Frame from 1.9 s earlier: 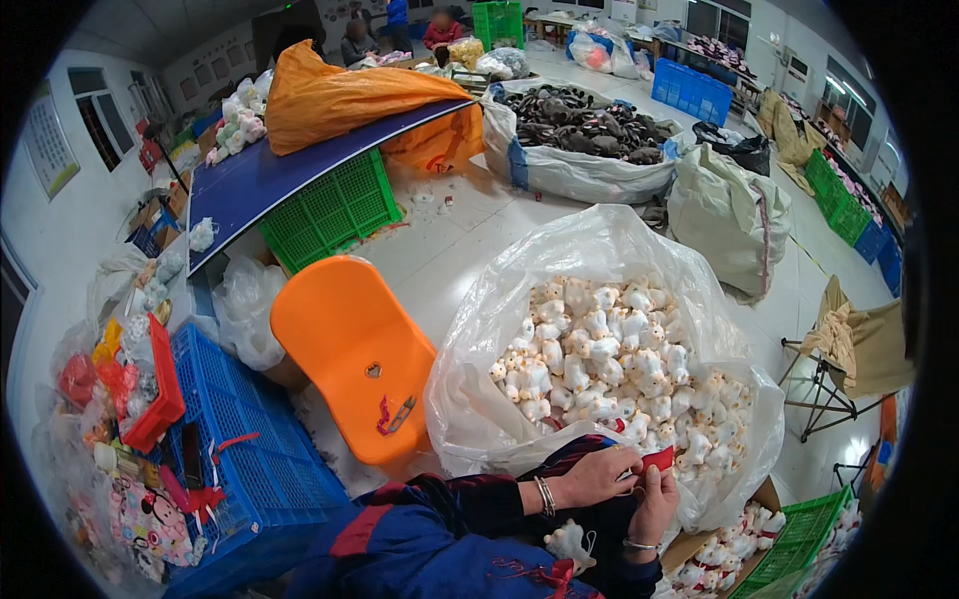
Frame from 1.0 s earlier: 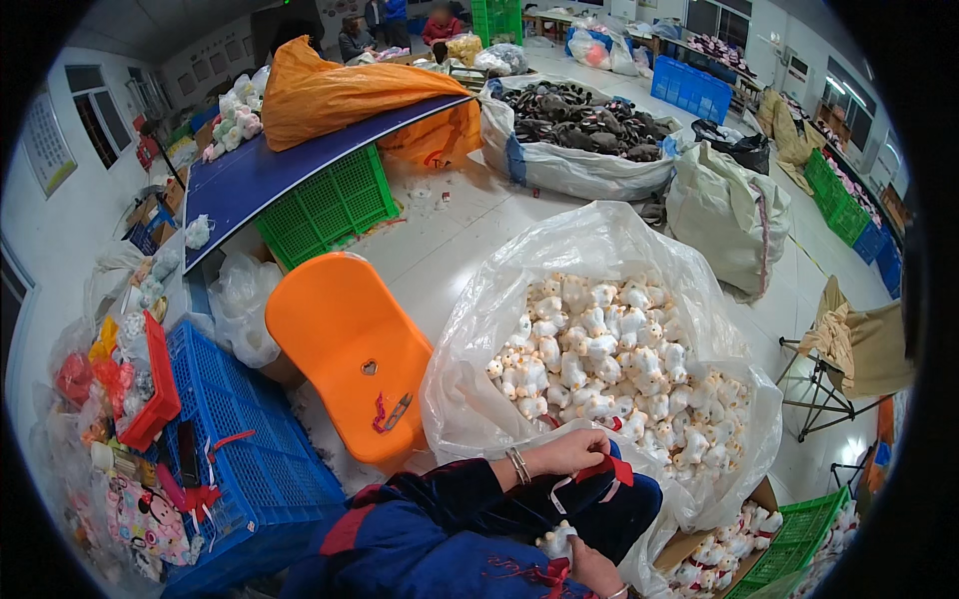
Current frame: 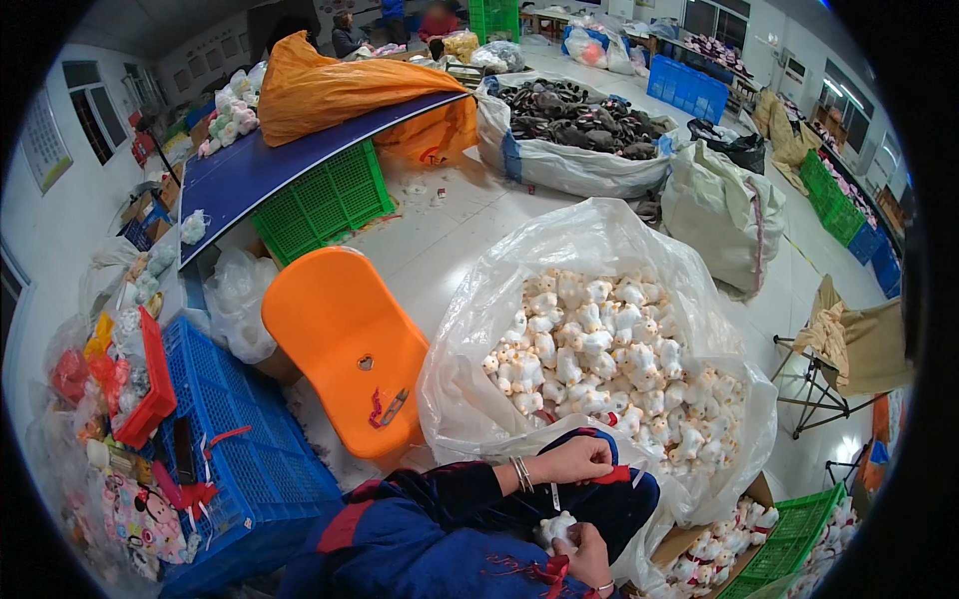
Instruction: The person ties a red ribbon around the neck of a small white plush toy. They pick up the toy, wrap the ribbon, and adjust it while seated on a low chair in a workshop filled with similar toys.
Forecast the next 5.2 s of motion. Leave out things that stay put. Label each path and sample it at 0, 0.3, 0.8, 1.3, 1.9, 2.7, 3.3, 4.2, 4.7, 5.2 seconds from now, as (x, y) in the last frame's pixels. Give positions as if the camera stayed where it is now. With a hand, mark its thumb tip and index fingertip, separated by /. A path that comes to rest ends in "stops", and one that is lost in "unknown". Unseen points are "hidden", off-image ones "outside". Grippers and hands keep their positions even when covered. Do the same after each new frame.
small white plush toy: (559, 532) (561, 535) (589, 522) (599, 523) (615, 515) (606, 494) (614, 491) (619, 487) stops
red cape with pale ribbon ties: (610, 475) (603, 475) (636, 460) (618, 494) (623, 494) (637, 477) (635, 488) (642, 486) hidden hidden
left hand: (609, 468)/(601, 469) (604, 472)/(589, 471) (627, 475)/(623, 469) (601, 508)/(601, 502) (598, 529)/(604, 509) (612, 502)/(615, 496) (620, 496)/(622, 485) (623, 494)/(618, 484) (617, 491)/(610, 484) (617, 489)/(603, 481)
right hand: (547, 549)/(573, 530) (544, 556)/(578, 538) (589, 536)/(604, 521) (603, 518)/(614, 514) (616, 503)/(624, 505) (660, 479)/(649, 478) (631, 492)/(631, 484) (632, 493)/(631, 499) (624, 494)/(629, 487) (623, 490)/(624, 480)

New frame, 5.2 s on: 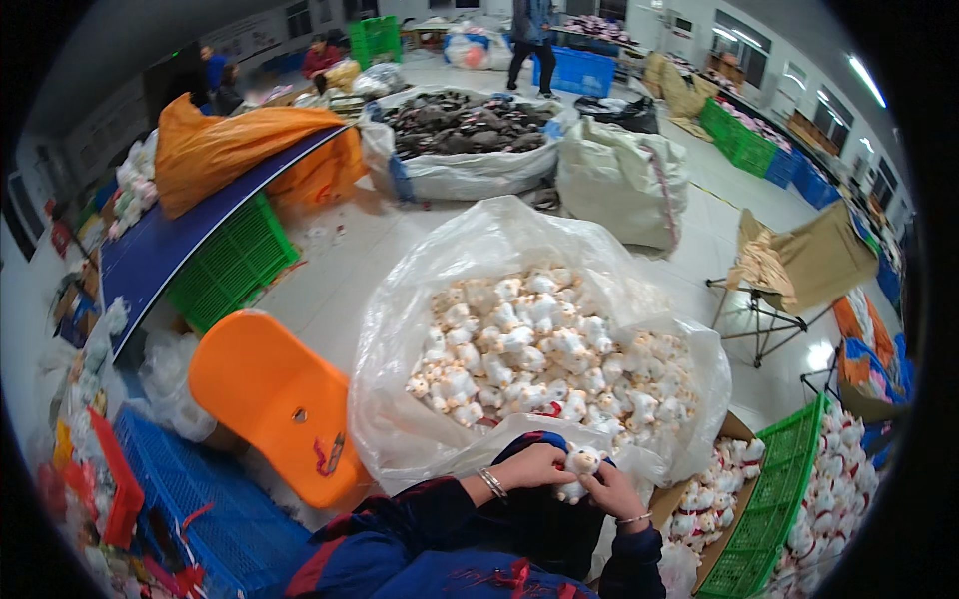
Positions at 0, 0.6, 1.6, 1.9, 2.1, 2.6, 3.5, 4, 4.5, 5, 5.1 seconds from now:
red cape with pale ribbon ties: hidden (573, 477) (570, 475) (565, 471) (571, 471) (572, 463) (561, 452) (565, 452) (574, 453) (600, 456) (601, 453)
left hand: (576, 477)/(562, 472) (565, 478)/(549, 474) (572, 481)/(559, 473) (562, 476)/(551, 467) (563, 475)/(554, 466) (561, 468)/(553, 464) (556, 456)/(548, 453) (564, 453)/(557, 451) (568, 452)/(568, 449) (591, 459)/(594, 455) (596, 462)/(595, 457)
right hand: (583, 476)/(582, 465) (575, 479)/(585, 483) (588, 482)/(588, 484) (591, 484)/(592, 489) (589, 476)/(589, 476) (586, 469)/(590, 468) (569, 460)/(575, 455) (568, 459)/(573, 446) (576, 458)/(578, 453) (593, 456)/(594, 452) (596, 454)/(597, 451)

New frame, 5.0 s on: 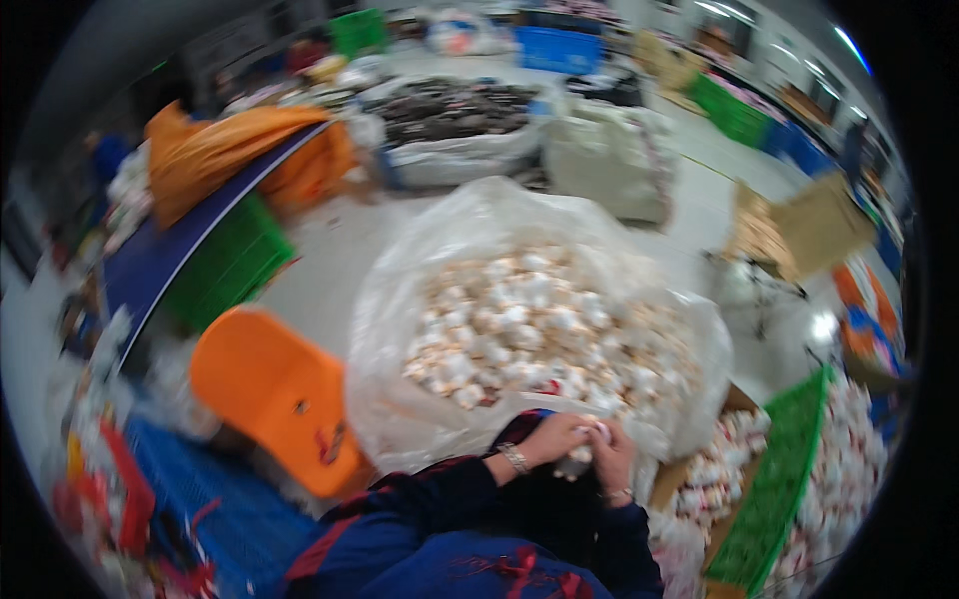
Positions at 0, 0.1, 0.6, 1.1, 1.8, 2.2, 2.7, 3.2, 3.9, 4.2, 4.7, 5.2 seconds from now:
red cape with pale ribbon ties: (596, 430) (597, 426) (598, 421) (605, 420) (601, 422) (589, 434) (578, 429) (582, 435) (568, 427) (564, 423) (563, 420) (554, 424)
left hand: (587, 433)/(590, 429) (592, 436)/(591, 431) (598, 430)/(592, 426) (597, 431)/(586, 428) (590, 434)/(587, 431) (583, 437)/(584, 433) (582, 435)/(581, 430) (580, 442)/(584, 436) (571, 432)/(568, 429) stops
right hand: (589, 430)/(590, 426) (592, 428)/(592, 425) (598, 422)/(596, 426) (608, 414)/(606, 423) (612, 429)/(607, 430) (600, 463)/(597, 470) (588, 439)/(591, 439) (587, 442)/(589, 439) (572, 443)/(583, 437) (581, 435)/(582, 447) (571, 438)/(576, 435) (564, 437)/(570, 434)

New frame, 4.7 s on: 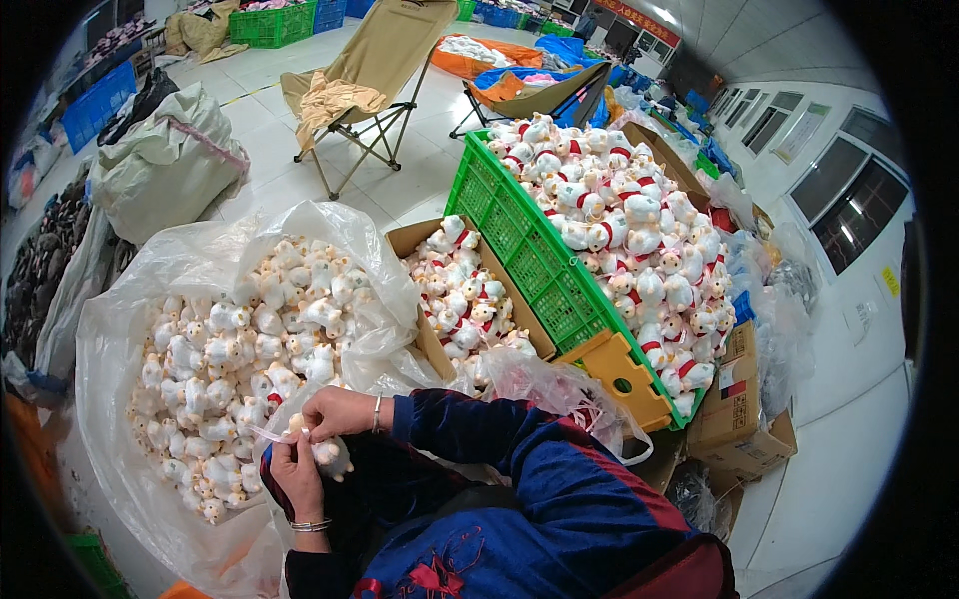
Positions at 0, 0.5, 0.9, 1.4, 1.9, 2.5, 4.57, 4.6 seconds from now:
red cape with pale ribbon ties: (292, 436) (291, 446) (311, 445) (319, 436) (319, 443) (315, 452) (318, 430) (318, 430)
left hand: (302, 436)/(303, 435) (304, 440)/(306, 442) (316, 446)/(315, 442) (322, 445)/(319, 439) (314, 448)/(315, 443) (301, 450)/(314, 452) (322, 437)/(320, 432) (322, 437)/(321, 432)
right hand: (314, 439)/(316, 429) (310, 442)/(312, 433) (330, 423)/(336, 419) (323, 392)/(326, 406) (323, 432)/(328, 424) (313, 447)/(314, 439) (319, 426)/(327, 425) (319, 425)/(327, 423)

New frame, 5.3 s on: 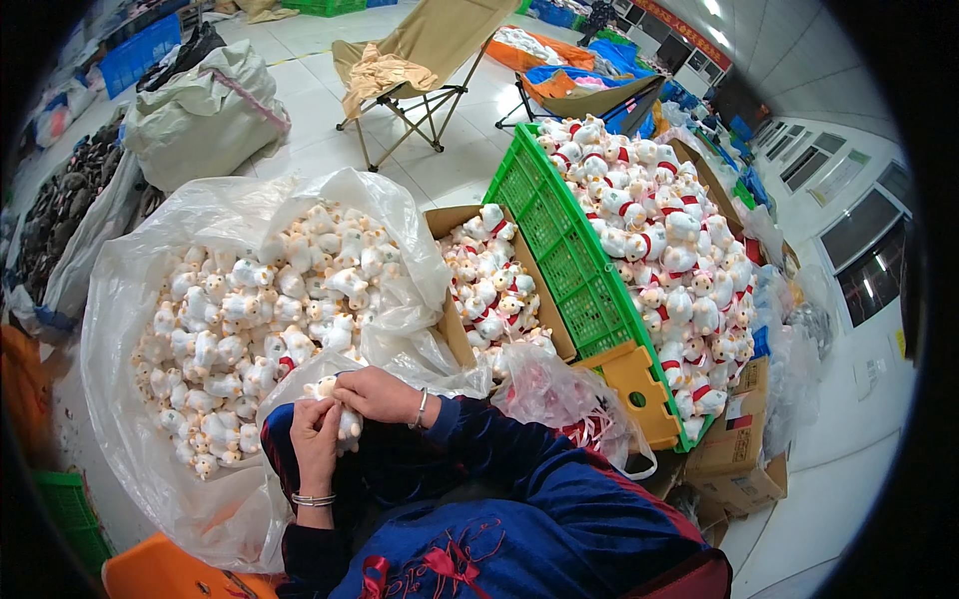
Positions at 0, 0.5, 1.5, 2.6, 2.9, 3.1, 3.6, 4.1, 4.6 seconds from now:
right hand: (335, 395)/(343, 395) (334, 399)/(343, 398) (360, 395)/(362, 406) (344, 390)/(346, 392) (337, 390)/(341, 388) (337, 389)/(344, 388) (340, 394)/(340, 394) (347, 402)/(348, 402) (346, 407)/(347, 402)

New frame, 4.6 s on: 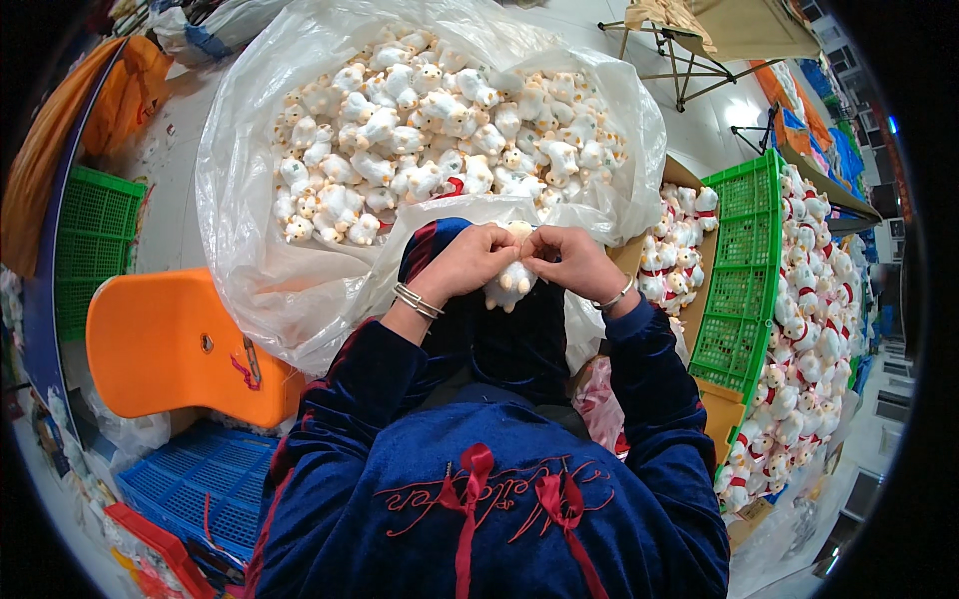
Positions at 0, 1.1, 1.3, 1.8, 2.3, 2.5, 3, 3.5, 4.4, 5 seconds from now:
small white plush toy: (511, 270) (512, 271) (512, 271) (512, 270) (514, 271) (512, 270) (516, 267) (521, 265) (513, 262) (512, 245)
red cape with pale ribbon ties: (518, 259) (519, 254) (520, 253) (517, 257) (519, 260) (519, 256) (517, 255) (538, 263) (500, 257) (508, 257)
left hand: (519, 254)/(518, 256) (514, 252)/(511, 253) (516, 256)/(515, 255) (516, 255)/(513, 253) (522, 253)/(516, 255) (520, 251)/(512, 254) (507, 248)/(500, 249) (523, 253)/(503, 263) (519, 264)/(500, 260) (512, 259)/(491, 243)
right hand: (524, 263)/(527, 259) (523, 260)/(531, 259) (524, 259)/(532, 257) (526, 259)/(531, 252) (526, 262)/(530, 251) (527, 262)/(530, 241) (535, 259)/(539, 244) (543, 265)/(541, 252) (536, 266)/(542, 263) (587, 259)/(579, 262)

